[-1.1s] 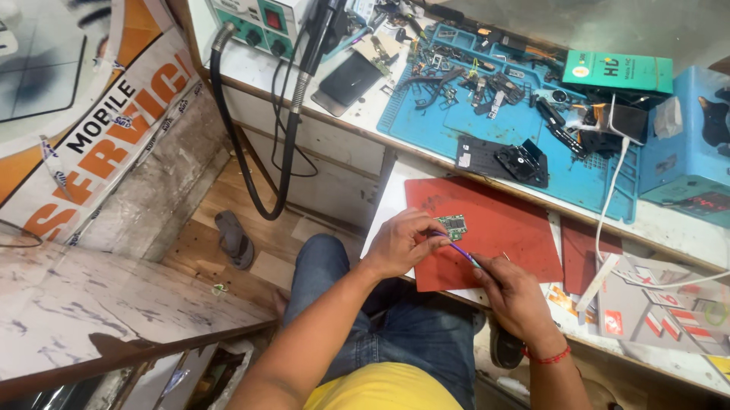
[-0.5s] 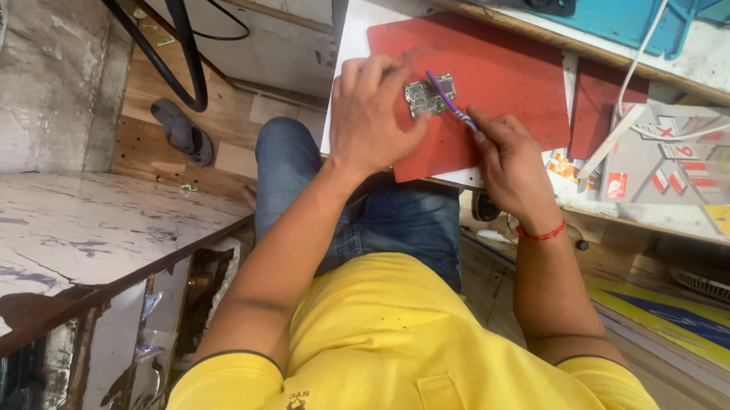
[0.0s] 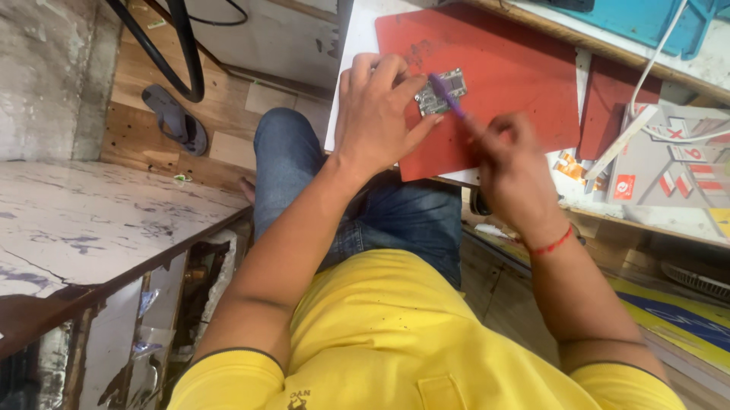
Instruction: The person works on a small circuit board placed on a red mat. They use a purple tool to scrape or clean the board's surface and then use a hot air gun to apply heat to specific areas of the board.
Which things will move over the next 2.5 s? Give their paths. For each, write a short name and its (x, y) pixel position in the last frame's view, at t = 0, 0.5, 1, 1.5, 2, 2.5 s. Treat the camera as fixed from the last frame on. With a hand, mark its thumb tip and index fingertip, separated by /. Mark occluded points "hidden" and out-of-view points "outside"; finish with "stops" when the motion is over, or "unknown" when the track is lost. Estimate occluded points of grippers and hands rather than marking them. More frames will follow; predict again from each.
purple toothbrush: (459, 110) (465, 121) (479, 105) (463, 125) (461, 117) (486, 83)
small green circuit board: (440, 92) (445, 86) (444, 89) (438, 92) (447, 77) (448, 80)
left hand: (436, 121)/(425, 84) (434, 114)/(425, 80) (433, 117)/(420, 84) (427, 116)/(419, 83) (433, 107)/(419, 68) (432, 115)/(418, 76)
right hand: (486, 141)/(474, 114) (489, 150)/(473, 115) (491, 141)/(473, 103) (481, 148)/(464, 112) (495, 141)/(469, 101) (502, 130)/(487, 95)

